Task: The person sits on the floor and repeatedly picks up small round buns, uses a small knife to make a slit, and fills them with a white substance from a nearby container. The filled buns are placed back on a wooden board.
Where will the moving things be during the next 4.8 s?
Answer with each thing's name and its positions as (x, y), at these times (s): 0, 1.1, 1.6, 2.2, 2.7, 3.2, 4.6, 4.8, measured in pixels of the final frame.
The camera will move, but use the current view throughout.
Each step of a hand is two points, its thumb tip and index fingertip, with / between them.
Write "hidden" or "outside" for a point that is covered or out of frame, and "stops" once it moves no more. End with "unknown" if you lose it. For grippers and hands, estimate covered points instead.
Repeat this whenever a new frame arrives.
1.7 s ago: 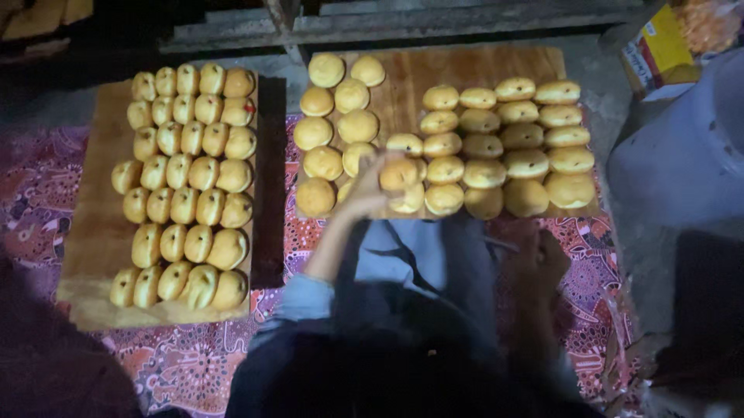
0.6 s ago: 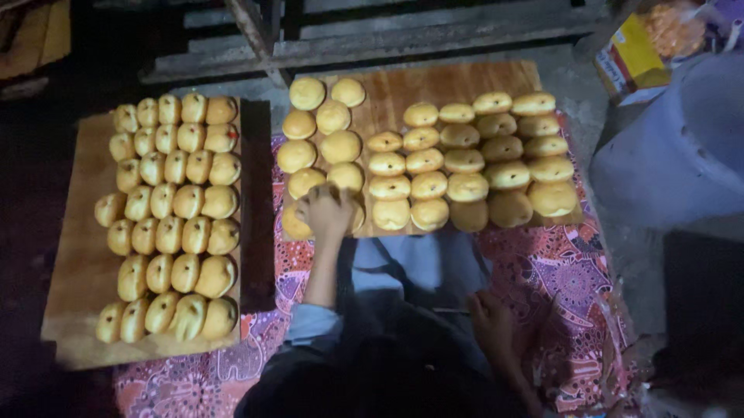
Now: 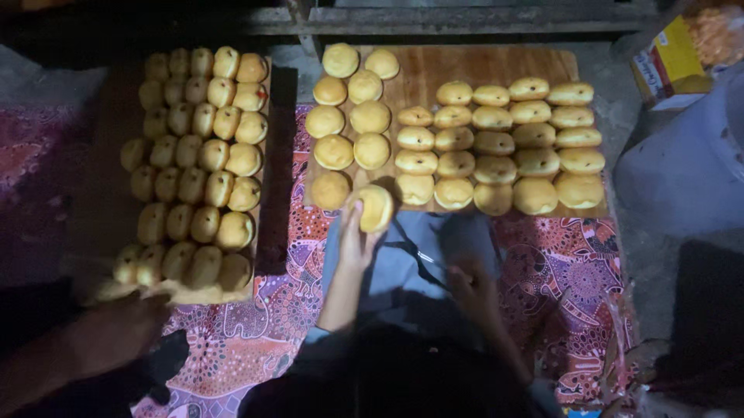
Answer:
small metal knife: (432, 261) hidden hidden hidden hidden hidden (496, 303) (486, 304)
round golden bun: (372, 209) (412, 275) (420, 277) (411, 277) (413, 278) (409, 281) (375, 190) (377, 191)
left hand: (365, 207)/(361, 192) (421, 260)/(420, 248) (420, 265)/(420, 255) (411, 263)/(412, 255) (408, 261)/(409, 256) (406, 262)/(408, 255) (374, 202)/(390, 190) (370, 193)/(388, 176)
right hand: (454, 269)/(453, 270) (440, 255)/(440, 270) (443, 260)/(446, 268) (435, 257)/(440, 270) (429, 256)/(434, 269) (429, 259)/(431, 269) (519, 298)/(519, 301) (509, 295)/(511, 298)

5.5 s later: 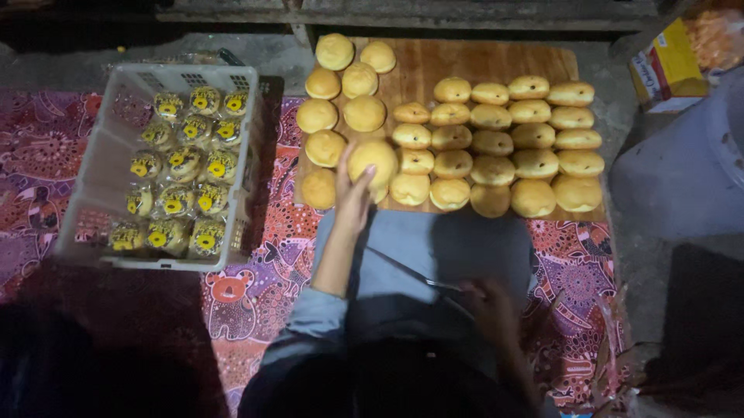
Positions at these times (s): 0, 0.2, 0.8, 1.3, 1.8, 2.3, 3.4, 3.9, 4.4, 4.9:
small metal knife: (448, 287) (445, 263) (425, 260) hidden hidden hidden hidden (492, 282) (498, 292) (486, 280)
round golden bun: (372, 164) (382, 207) (395, 244) (412, 260) (423, 255) (420, 263) (416, 251) (386, 159) (382, 160) (372, 151)
round golden bun: (364, 114) (364, 114) (364, 114) (364, 114) (364, 114) (364, 114) (364, 114) (364, 114) (364, 114) (383, 102)
left hand: (371, 171)/(359, 147) (370, 201)/(372, 178) (400, 238)/(401, 219) (422, 244)/(421, 232) (424, 242)/(422, 230) (419, 241)/(421, 232) (419, 276)/(418, 235) (383, 169)/(395, 151) (378, 171)/(390, 152) (384, 116)/(366, 94)
right hand: (469, 288)/(469, 282) (452, 274)/(451, 267) (430, 261)/(437, 263) (430, 241)/(439, 258) (448, 240)/(451, 245) (434, 242)/(437, 253) (445, 237)/(446, 245) (517, 265)/(518, 270) (524, 278)/(524, 282) (508, 266)/(508, 271)

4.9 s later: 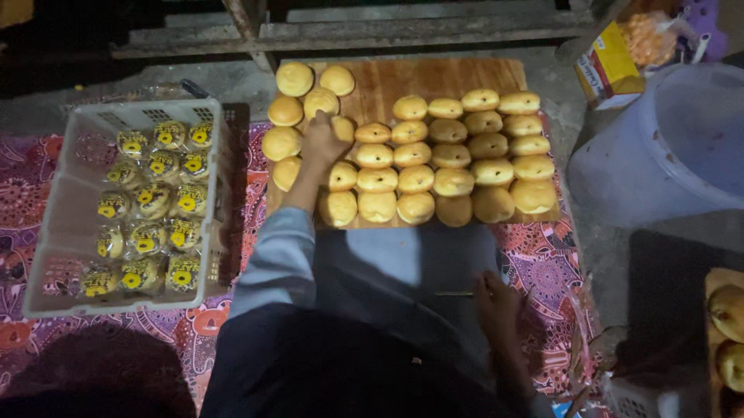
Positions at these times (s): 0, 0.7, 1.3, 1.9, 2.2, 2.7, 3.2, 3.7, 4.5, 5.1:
small metal knife: (458, 294) (402, 245) (402, 260) (412, 246) (409, 249) (396, 252) hidden hidden hidden hidden
round golden bun: (339, 130) (349, 232) (358, 267) (374, 263) (380, 267) (365, 277) (399, 284) (410, 292) (406, 301) (407, 303)
left hand: (346, 141)/(326, 122) (335, 213)/(340, 194) (369, 241)/(370, 227) (368, 238)/(371, 227) (376, 241)/(376, 231) (364, 258)/(364, 244) outside (368, 303)/(328, 269) stops
right hand: (477, 278)/(478, 283) (409, 250)/(412, 244) (398, 246)/(406, 259) (397, 232)/(400, 243) (395, 234)/(402, 246) (384, 242)/(388, 251) (410, 271)/(398, 256) (419, 272)/(391, 273) (410, 275)/(388, 275) (410, 281)/(390, 275)

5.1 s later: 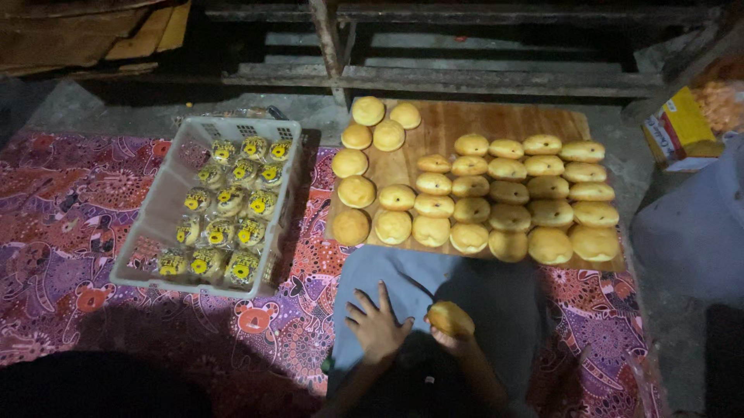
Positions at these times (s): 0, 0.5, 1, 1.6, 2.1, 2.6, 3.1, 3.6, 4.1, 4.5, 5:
round golden bun: (451, 319) (451, 313) (453, 311) (456, 313) (457, 308) (449, 307) (445, 311) (417, 314) (418, 309) stops
left hand: (411, 322)/(378, 281) (396, 302)/(376, 283) outside outside outside (290, 39)/(270, 15) (369, 271)/(372, 273) (415, 293)/(417, 287) (416, 292)/(417, 284) (421, 290)/(422, 283) (422, 288)/(420, 279)
right hand: (454, 305)/(435, 297) (446, 312)/(429, 295) (447, 309)/(432, 289) (437, 310)/(437, 287) (433, 311)/(438, 289) (428, 311)/(432, 296) (436, 293)/(431, 293) (435, 289)/(437, 301) (439, 284)/(441, 295) stops

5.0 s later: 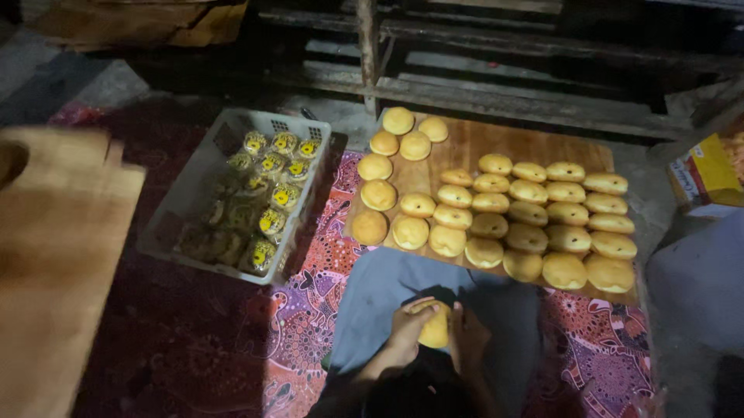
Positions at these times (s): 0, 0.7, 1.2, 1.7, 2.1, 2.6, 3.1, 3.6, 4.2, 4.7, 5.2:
small metal knife: hidden (472, 325) (460, 372) (464, 380) (471, 369) (479, 249) (451, 291) (475, 298) hidden hidden hidden
round golden bun: (432, 324) (433, 311) (428, 192) stops
round golden bun: (415, 146) (415, 146) (415, 146) (429, 153) (438, 147) (436, 229) (426, 280) (444, 300) (444, 316) (442, 317) (444, 307)
left hand: (436, 308)/(435, 299) (435, 335)/(437, 291) (417, 200)/(436, 191) (425, 161)/(423, 158) (436, 161)/(421, 145) (409, 225)/(414, 209) (432, 275)/(433, 256) (452, 284)/(455, 272) (450, 296)/(454, 288) (450, 300)/(452, 295) (447, 291)/(447, 285)
right hand: (457, 307)/(455, 317) (496, 312)/(497, 318) (481, 355)/(478, 361) (484, 364)/(484, 365) (492, 351)/(488, 354) (484, 254)/(487, 250) (466, 279)/(465, 285) (467, 285)/(466, 285) (460, 303)/(459, 298) (465, 301)/(464, 313) (466, 285)/(469, 302)

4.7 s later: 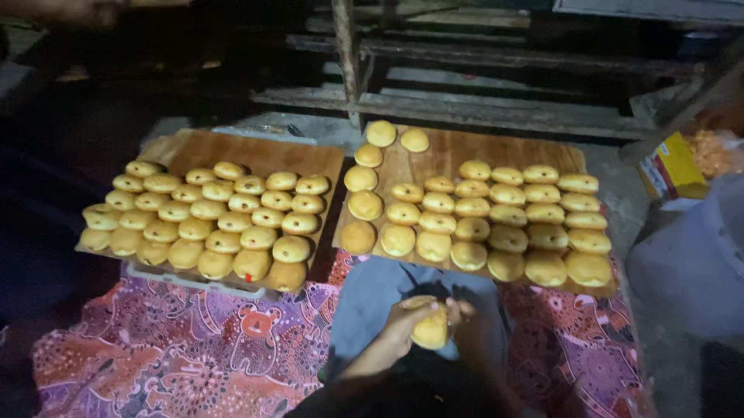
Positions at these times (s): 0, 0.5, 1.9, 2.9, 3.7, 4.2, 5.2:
round golden bun: (428, 324) (429, 315) (409, 181) (409, 187) stops
round golden bun: (414, 139) (414, 139) (414, 139) (428, 155) (436, 276) (440, 304) (449, 288)
left hand: (436, 306)/(437, 302) (432, 298)/(432, 292) (404, 193)/(415, 172) (434, 150)/(419, 141) (442, 268)/(443, 252) (443, 279)/(451, 276) (445, 266)/(449, 265)
right hand: (450, 307)/(450, 318) (449, 292)/(454, 307) (508, 342)/(507, 353) (489, 328)/(489, 328) (466, 295)/(477, 301) (457, 291)/(462, 299) (463, 273)/(459, 279)

